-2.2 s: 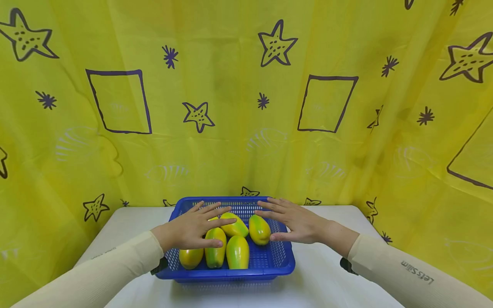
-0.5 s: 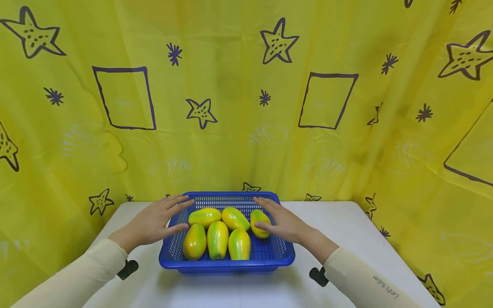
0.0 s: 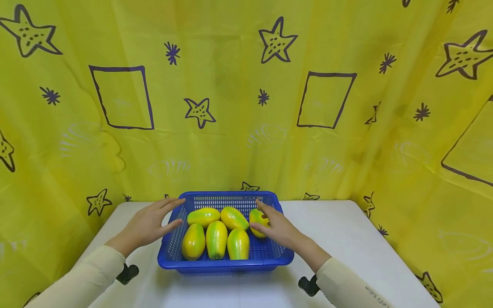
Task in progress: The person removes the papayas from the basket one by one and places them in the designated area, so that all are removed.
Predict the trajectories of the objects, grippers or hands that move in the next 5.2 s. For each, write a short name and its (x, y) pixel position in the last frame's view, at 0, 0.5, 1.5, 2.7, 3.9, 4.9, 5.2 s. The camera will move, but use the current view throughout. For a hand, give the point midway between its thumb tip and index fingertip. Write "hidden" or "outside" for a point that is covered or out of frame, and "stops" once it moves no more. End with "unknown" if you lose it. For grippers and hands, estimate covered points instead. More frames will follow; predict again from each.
left hand: (186, 213) (180, 210) (174, 213) (174, 218) stops
right hand: (256, 212) (252, 219) (245, 233) (242, 240) (244, 240) (243, 237) (244, 235)

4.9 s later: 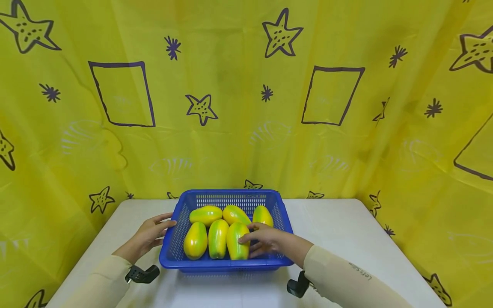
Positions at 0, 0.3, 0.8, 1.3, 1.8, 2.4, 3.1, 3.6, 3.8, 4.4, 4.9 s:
yellow-green papaya: (238, 241) (238, 240) (240, 238) (245, 234) (253, 227) (269, 220) (284, 212) (292, 208) (294, 207) stops
right hand: (246, 236) (247, 235) (248, 231) (253, 226) (260, 220) (277, 212) (293, 206) (300, 202) (303, 201) (308, 201) (306, 205)

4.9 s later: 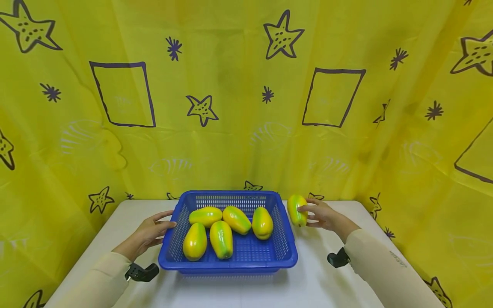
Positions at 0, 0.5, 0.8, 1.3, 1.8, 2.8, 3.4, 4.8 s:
right hand: (306, 206) (304, 210) (305, 212) (304, 213) (305, 213) (310, 209) (301, 192) (262, 210)

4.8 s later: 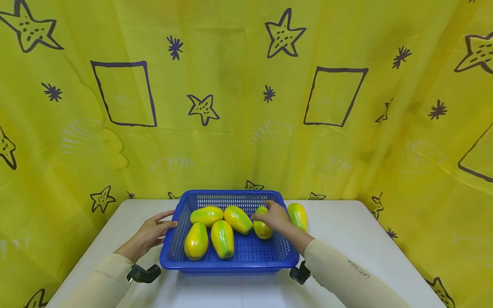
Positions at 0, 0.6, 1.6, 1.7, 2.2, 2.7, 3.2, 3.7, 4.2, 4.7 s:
right hand: (263, 210) (262, 216) (261, 218) (261, 219) (261, 219) (260, 220) (261, 222) (261, 221) (263, 222) (266, 223)

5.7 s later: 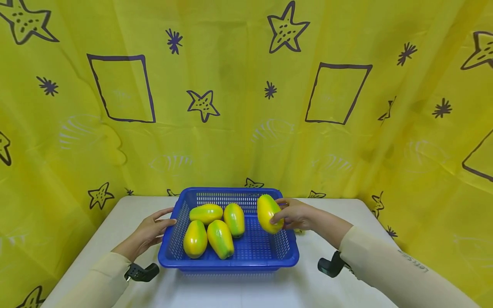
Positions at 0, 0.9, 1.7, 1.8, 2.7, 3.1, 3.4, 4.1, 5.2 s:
yellow-green papaya: (270, 214) (290, 206) (311, 203) (313, 202) (320, 210) (321, 216) stops
right hand: (277, 215) (298, 206) (319, 203) (321, 203) (328, 210) (328, 214) (328, 216) (327, 218) (321, 191)

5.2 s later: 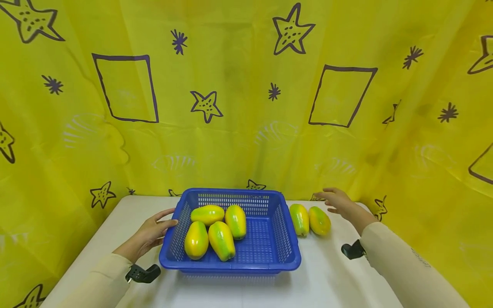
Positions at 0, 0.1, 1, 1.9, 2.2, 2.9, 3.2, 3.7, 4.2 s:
right hand: (323, 194) (315, 187) (248, 196) (242, 212) (241, 213) stops

